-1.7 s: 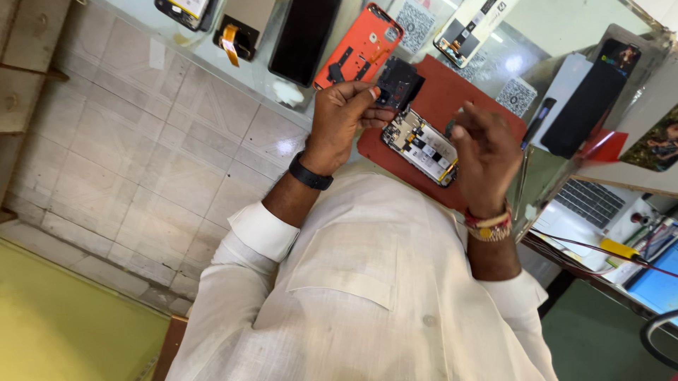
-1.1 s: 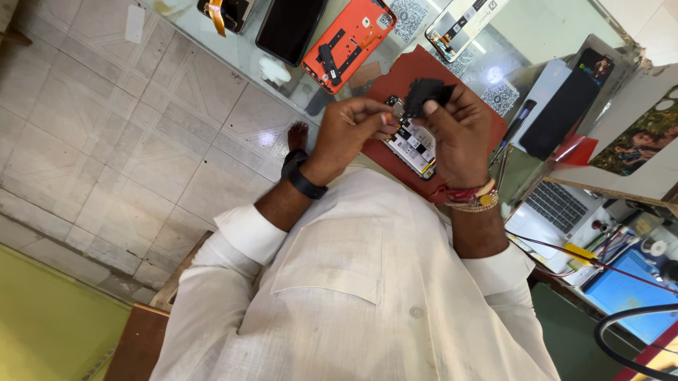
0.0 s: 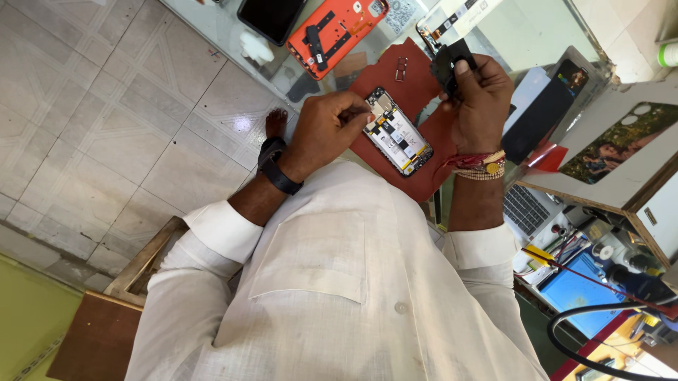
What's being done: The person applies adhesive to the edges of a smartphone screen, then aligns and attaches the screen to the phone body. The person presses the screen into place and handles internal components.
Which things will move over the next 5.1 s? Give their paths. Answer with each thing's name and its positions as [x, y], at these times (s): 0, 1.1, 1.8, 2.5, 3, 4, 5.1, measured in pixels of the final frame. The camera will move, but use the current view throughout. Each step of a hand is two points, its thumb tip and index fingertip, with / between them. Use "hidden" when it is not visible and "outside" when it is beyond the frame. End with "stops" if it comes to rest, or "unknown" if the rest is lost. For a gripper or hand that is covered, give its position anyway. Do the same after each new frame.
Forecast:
black plastic motherboard cover: [453, 66] [433, 72] [413, 114] [384, 147] [382, 150] [380, 132] [384, 90]
left hand: [370, 116]/[366, 112] [371, 155]/[376, 148] [380, 141]/[376, 130] [371, 139]/[377, 127] [367, 139]/[375, 125] [369, 128]/[365, 118] [347, 123]/[349, 116]
right hand: [460, 61]/[455, 62] [429, 85]/[428, 68] [419, 120]/[426, 92] [400, 103]/[394, 90] [397, 112]/[384, 94] [404, 132]/[405, 108] [396, 84]/[400, 80]

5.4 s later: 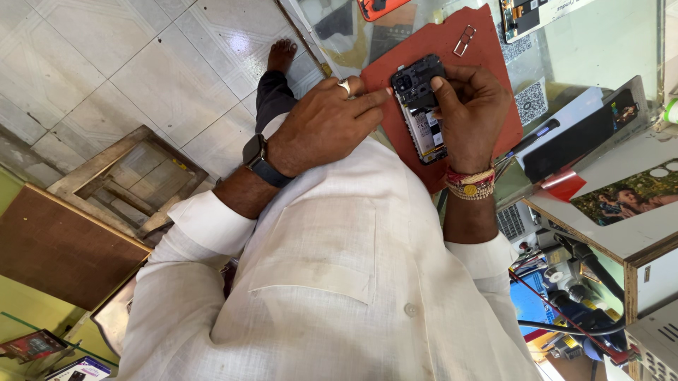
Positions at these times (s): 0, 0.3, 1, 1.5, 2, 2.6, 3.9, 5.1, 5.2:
black plastic motherboard cover: [420, 83] [415, 84] [411, 81] [402, 82] [395, 88] hidden [404, 45] stops
narrow black loudspeaker module: [379, 3] [379, 3] [379, 3] [379, 3] [379, 3] outside outside [484, 4] [498, 23]
left hand: [371, 121]/[374, 114] [373, 122]/[376, 113] [378, 117]/[381, 110] [382, 117]/[387, 102] [378, 116]/[394, 93] [381, 146]/[381, 113] [373, 142]/[402, 105] [396, 140]/[426, 104] [393, 143]/[427, 102]
right hand: [435, 78]/[441, 72] [428, 79]/[437, 74] [420, 83]/[435, 71] [416, 90]/[412, 70] [415, 95]/[402, 71] [348, 10]/[364, 3] outside [460, 0]/outside [470, 28]/[467, 29]

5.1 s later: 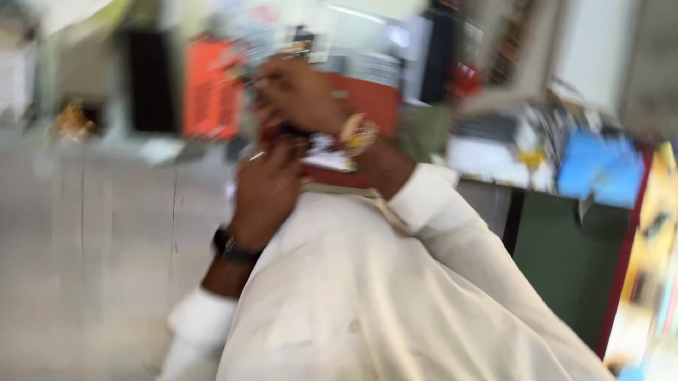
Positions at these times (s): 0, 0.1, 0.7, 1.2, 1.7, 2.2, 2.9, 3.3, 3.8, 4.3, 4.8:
narrow black loudspeaker module: [246, 80] [258, 80] [343, 107] [346, 128] [342, 126] [348, 140] [340, 135] [342, 137] [351, 143] [373, 141] [371, 143]
left hand: [308, 179]/[301, 144] [311, 182]/[301, 142] [293, 167]/[287, 123] [295, 159]/[258, 118] [306, 169]/[289, 127] [309, 197]/[322, 149] [306, 196]/[316, 145] [315, 189]/[306, 142] [324, 194]/[313, 148] [347, 201]/[338, 147] [335, 194]/[334, 145]
right hand: [256, 81]/[257, 81] [279, 85]/[280, 86] [356, 109]/[355, 100] [352, 127]/[352, 116] [348, 123]/[347, 112] [363, 131]/[360, 131] [352, 125]/[346, 131] [350, 127]/[350, 126] [355, 136]/[361, 120] [378, 133]/[385, 114] [374, 135]/[378, 114]

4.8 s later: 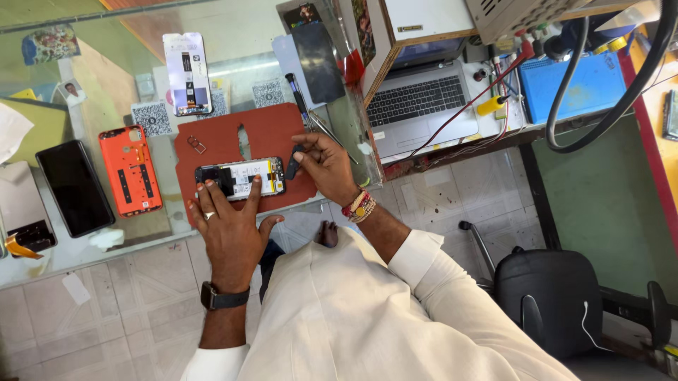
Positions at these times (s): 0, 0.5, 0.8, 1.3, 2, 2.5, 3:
left hand: [282, 217]/[260, 177] [284, 217]/[254, 175] [285, 216]/[251, 173] [285, 221]/[247, 171] [272, 214]/[231, 172] [271, 214]/[239, 179] [269, 220]/[240, 180]

